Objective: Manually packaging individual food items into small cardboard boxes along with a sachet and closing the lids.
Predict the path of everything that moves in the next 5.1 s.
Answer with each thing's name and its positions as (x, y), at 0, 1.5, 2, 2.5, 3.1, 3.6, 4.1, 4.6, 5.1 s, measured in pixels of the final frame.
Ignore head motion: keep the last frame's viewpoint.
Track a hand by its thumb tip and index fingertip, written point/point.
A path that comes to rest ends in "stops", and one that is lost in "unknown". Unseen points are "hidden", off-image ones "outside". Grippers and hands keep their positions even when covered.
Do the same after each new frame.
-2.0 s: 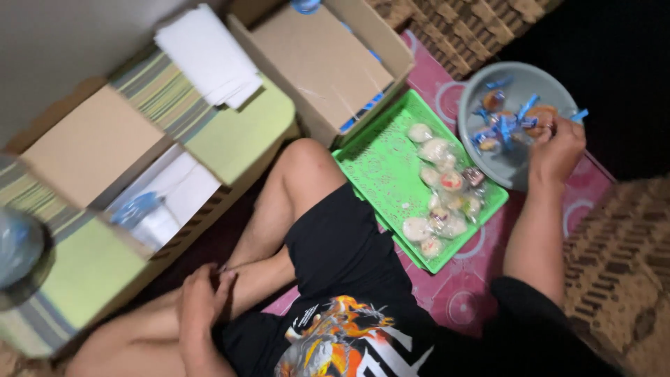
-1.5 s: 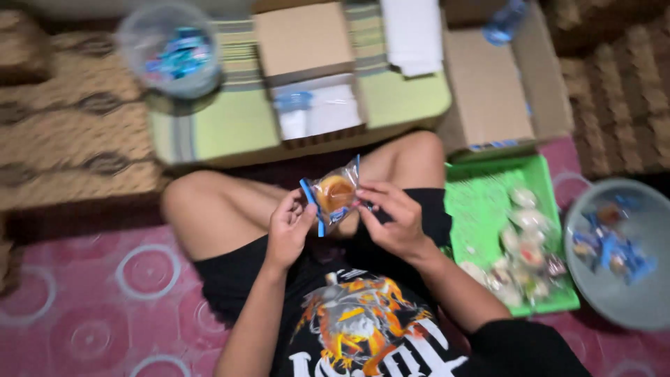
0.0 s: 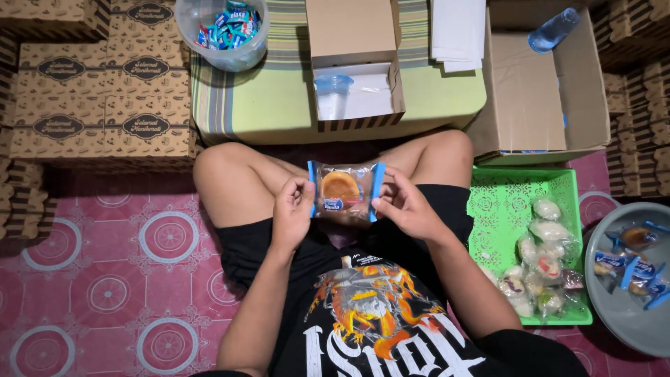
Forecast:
Susu Vanila bread packet: (344, 193) (351, 199) (347, 191) (343, 188) (342, 192) (349, 196) (353, 179) (371, 85) (372, 91)
left hand: (310, 184)/(316, 188) (314, 189)/(318, 192) (305, 185)/(315, 183) (309, 189)/(298, 179) (320, 203)/(303, 181) (317, 195)/(318, 190) (315, 172)/(315, 172) (340, 73)/(331, 72) (348, 80)/(346, 78)
right hand: (374, 199)/(376, 162) (380, 181)/(383, 182) (377, 190)/(383, 152) (375, 186)/(383, 171) (368, 199)/(372, 175) (376, 190)/(371, 188) (381, 171)/(385, 174) (401, 75)/(406, 79) (395, 81)/(401, 82)

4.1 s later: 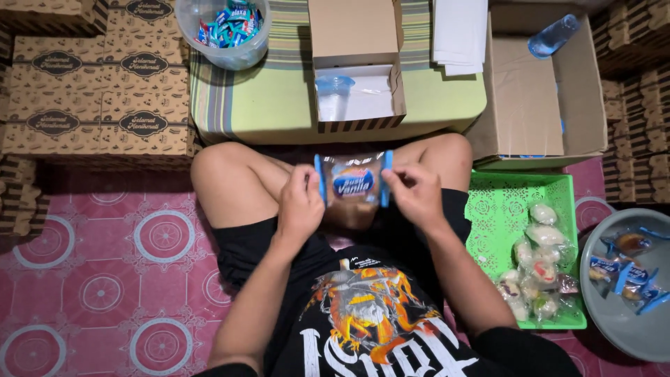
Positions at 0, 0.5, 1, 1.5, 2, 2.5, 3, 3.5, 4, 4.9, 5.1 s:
Susu Vanila bread packet: (353, 180) (372, 86) (373, 92) stops
wrapped white bun with red swirl: (544, 271) (544, 271) (544, 271) (544, 271) (544, 271) (544, 271) (544, 271) (544, 271) (544, 271) (556, 278) (564, 270)
left hand: (315, 173)/(315, 173) (341, 74)/(332, 72) (349, 81)/(347, 79) (359, 115)/(362, 82) (357, 122)/(356, 88) (328, 94)/(317, 84) (323, 123)/(323, 121) (355, 196)/(350, 186) (353, 203)/(345, 191) stops
right hand: (381, 173)/(385, 175) (402, 77)/(407, 81) (396, 83)/(402, 84) (390, 90)/(403, 77) (382, 99)/(385, 83) (399, 105)/(410, 73) (403, 116)/(412, 105) (526, 214)/(539, 210) (509, 279)/(510, 269) (537, 254)/(554, 257) (548, 245)/(561, 248)

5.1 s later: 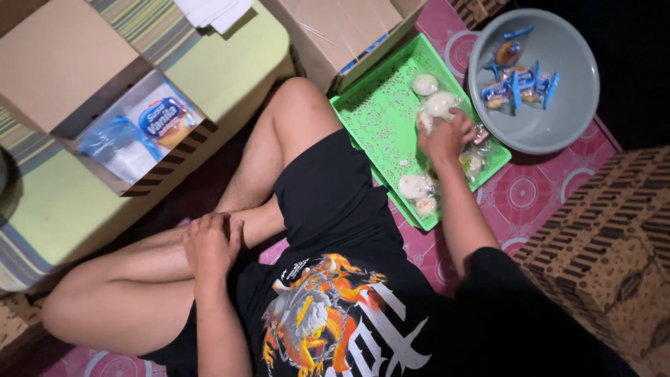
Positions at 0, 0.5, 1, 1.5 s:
wrapped white bun with red swirl: (456, 128) (300, 176) (244, 217) (234, 223)
left hand: (240, 224)/(226, 218) (248, 220)/(238, 196) (198, 252)/(191, 248) (172, 271)/(171, 264)
right hand: (423, 127)/(434, 122) (306, 186)/(295, 171) (231, 227)/(229, 221) (221, 228)/(216, 224)

